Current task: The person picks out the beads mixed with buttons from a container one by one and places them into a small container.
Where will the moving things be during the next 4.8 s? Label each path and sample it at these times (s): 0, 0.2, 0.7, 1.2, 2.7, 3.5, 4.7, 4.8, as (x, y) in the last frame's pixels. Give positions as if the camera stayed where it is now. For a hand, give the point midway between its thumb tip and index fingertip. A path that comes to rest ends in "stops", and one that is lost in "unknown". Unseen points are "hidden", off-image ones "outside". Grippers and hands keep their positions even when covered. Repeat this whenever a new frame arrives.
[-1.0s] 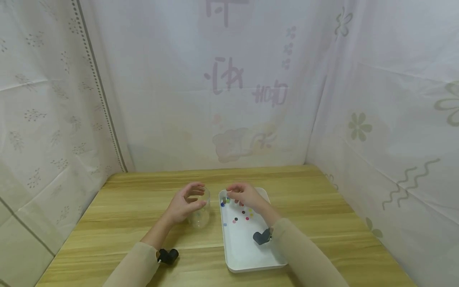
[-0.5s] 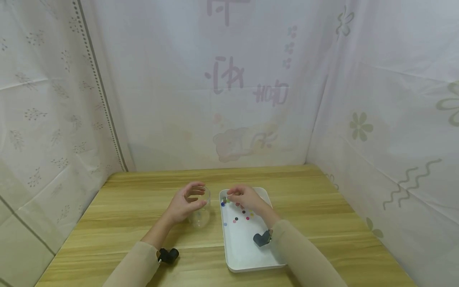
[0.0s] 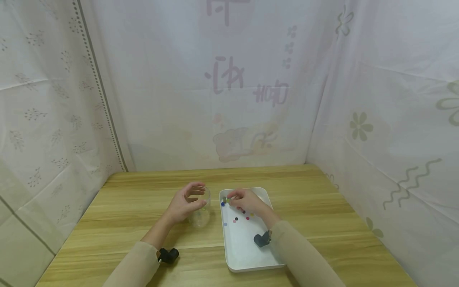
yellow bead: (228, 201) (228, 201) (224, 208) (224, 209) (223, 209) (228, 198) (220, 177) (217, 176)
right hand: (236, 202) (237, 203) (236, 206) (234, 210) (233, 212) (237, 199) (229, 180) (226, 179)

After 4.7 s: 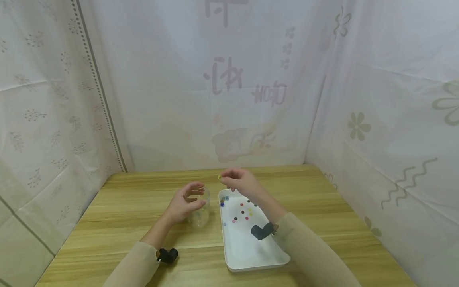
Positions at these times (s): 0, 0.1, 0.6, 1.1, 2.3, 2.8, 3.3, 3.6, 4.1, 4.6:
yellow bead: (219, 177) (217, 175) (204, 174) (200, 177) hidden hidden hidden hidden hidden hidden
right hand: (228, 180) (225, 179) (213, 177) (209, 179) (224, 175) (233, 179) (235, 182) (234, 184) (232, 188) (231, 196)

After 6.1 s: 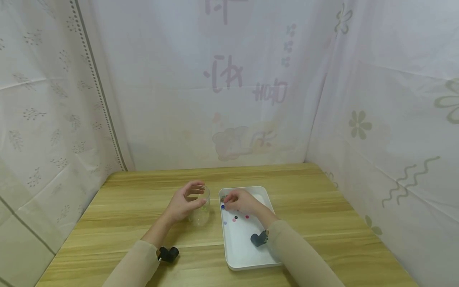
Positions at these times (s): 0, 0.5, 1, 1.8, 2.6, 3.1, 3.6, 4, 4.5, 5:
dark blue bead: (223, 206) (223, 206) (223, 201) (227, 187) (224, 176) (215, 171) (209, 171) (202, 174) (198, 179) (196, 180)
right hand: (232, 206) (231, 208) (232, 204) (234, 190) (231, 178) (223, 174) (217, 174) (211, 176) (206, 181) (205, 182)

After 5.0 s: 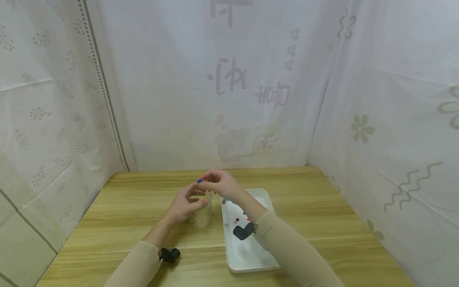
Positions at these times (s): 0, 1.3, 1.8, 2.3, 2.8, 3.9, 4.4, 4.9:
right hand: (207, 184) (228, 176) (237, 182) (237, 188) (232, 197) (234, 205) stops

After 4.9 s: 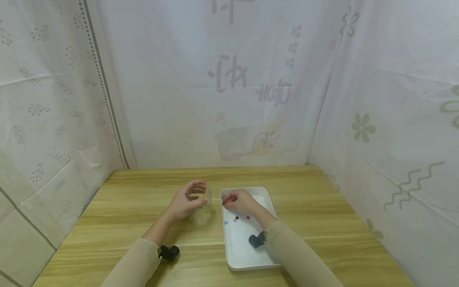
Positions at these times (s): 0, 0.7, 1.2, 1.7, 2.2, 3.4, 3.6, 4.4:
brown bead: (223, 203) (225, 201) (228, 198) (230, 191) (228, 184) (204, 183) (200, 183) hidden
right hand: (232, 205) (232, 204) (234, 200) (237, 194) (236, 186) (212, 185) (209, 185) (211, 175)

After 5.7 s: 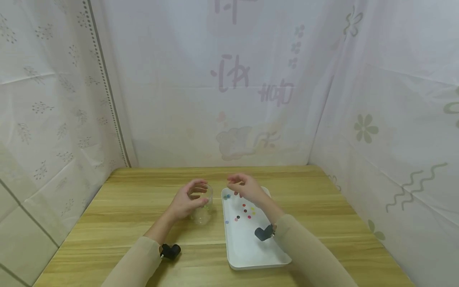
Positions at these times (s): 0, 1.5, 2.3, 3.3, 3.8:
pale translucent bead: hidden hidden (225, 203) (228, 198) (229, 191)
right hand: (235, 183) (234, 200) (234, 204) (235, 201) (236, 194)

